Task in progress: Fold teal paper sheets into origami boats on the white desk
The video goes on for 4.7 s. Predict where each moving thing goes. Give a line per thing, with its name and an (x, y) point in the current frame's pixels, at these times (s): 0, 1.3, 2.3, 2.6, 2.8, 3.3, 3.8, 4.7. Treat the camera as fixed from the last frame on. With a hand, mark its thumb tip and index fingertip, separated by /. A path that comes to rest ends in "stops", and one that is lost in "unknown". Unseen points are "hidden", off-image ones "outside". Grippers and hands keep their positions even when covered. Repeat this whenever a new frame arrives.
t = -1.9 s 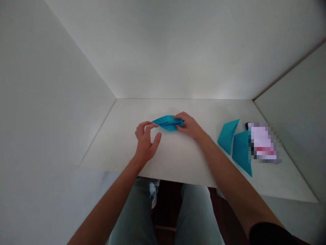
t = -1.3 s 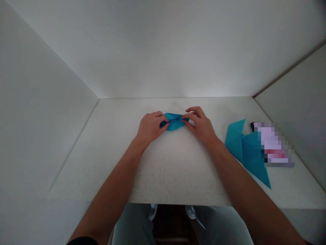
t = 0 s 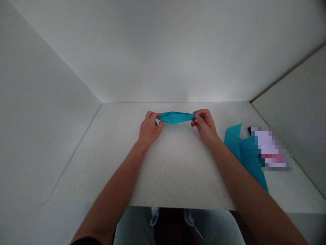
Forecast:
teal paper boat: (176, 118) (177, 124) (177, 128) (176, 129) (177, 130) (177, 130) (177, 126) (178, 125)
left hand: (160, 121)/(162, 117) (166, 133)/(170, 134) (171, 131)/(174, 121) (169, 131)/(175, 121) (171, 133)/(177, 122) (169, 131)/(172, 127) (169, 131)/(170, 131) (162, 114)/(160, 113)
right hand: (195, 115)/(197, 116) (185, 123)/(183, 121) (182, 124)/(181, 115) (182, 124)/(180, 121) (183, 126)/(181, 124) (183, 126)/(180, 122) (181, 126)/(180, 128) (183, 124)/(185, 118)

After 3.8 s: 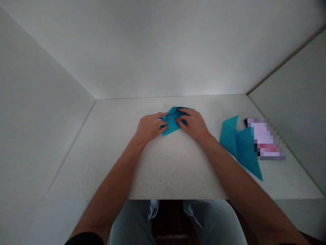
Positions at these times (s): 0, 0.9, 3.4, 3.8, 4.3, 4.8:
left hand: (166, 126)/(167, 126) (157, 108)/(155, 108) (162, 118)/(161, 115) (162, 119)/(161, 117) (163, 116)/(163, 116) (156, 109)/(157, 110)
right hand: (177, 120)/(176, 122) (179, 118)/(181, 112) outside (273, 135)/(264, 131) (212, 112)/(212, 105) (190, 111)/(192, 108)

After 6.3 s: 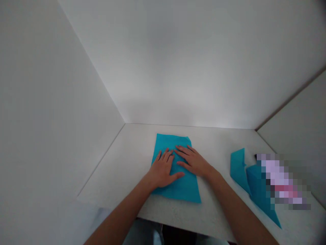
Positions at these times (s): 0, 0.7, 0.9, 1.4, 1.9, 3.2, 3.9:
teal paper boat: (176, 167) (132, 164) (129, 164) (123, 161) stops
teal paper boat: (238, 169) (238, 169) (238, 169) (238, 169) (221, 145) (184, 149) (186, 152)
left hand: (183, 175)/(176, 156) (141, 168)/(136, 153) (135, 169)/(133, 153) (236, 160)/(221, 148) (214, 146)/(214, 135) (179, 143)/(175, 130) (183, 145)/(183, 138)
right hand: (179, 161)/(175, 149) (182, 153)/(180, 144) (183, 152)/(180, 144) unknown

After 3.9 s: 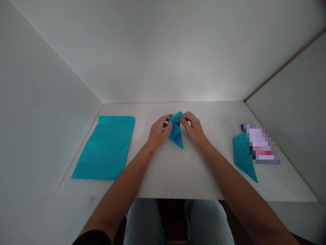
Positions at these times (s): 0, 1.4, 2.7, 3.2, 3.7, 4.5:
teal paper boat: (176, 129) (173, 121) (177, 123) (180, 121) (176, 125) (182, 117)
left hand: (173, 123)/(173, 115) (165, 114)/(163, 109) (187, 143)/(185, 137) (177, 126)/(180, 126) (182, 137)/(184, 136) (167, 123)/(167, 122)
right hand: (179, 117)/(181, 123) (176, 124)/(172, 118) (184, 124)/(182, 126) (185, 122)/(185, 122) (183, 124)/(182, 125) (195, 116)/(191, 113)

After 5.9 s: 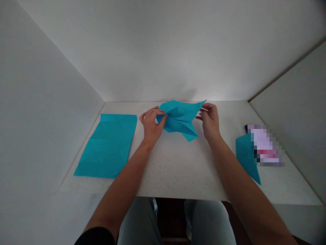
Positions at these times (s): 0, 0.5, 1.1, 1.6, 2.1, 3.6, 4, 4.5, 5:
teal paper boat: (179, 118) (177, 117) (181, 124) (182, 119) (181, 113) (182, 133) (184, 144) (179, 147) (181, 146)
left hand: (167, 114)/(165, 115) (168, 115)/(166, 117) (163, 110)/(159, 112) (162, 111)/(151, 103) (178, 126)/(166, 111) (177, 129)/(175, 119) (195, 152)/(184, 135) (173, 154)/(164, 136) (184, 142)/(175, 128)
right hand: (201, 110)/(202, 106) (181, 127)/(183, 117) (203, 108)/(203, 107) (206, 107)/(205, 105) (197, 109)/(197, 108) (200, 117)/(198, 108) (177, 126)/(174, 118) (183, 142)/(184, 127) (187, 140)/(191, 125)

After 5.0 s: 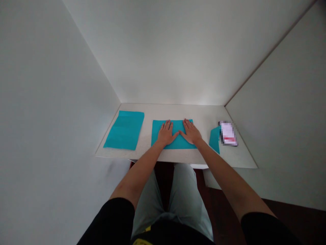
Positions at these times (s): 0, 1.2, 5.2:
teal paper boat: (174, 135) (173, 141) (127, 134)
teal paper boat: (214, 139) (214, 139) (198, 136)
left hand: (176, 131)/(170, 122) (168, 159)/(163, 142) unknown
right hand: (179, 130)/(183, 121) (181, 150)/(183, 137) (205, 146)/(203, 144)

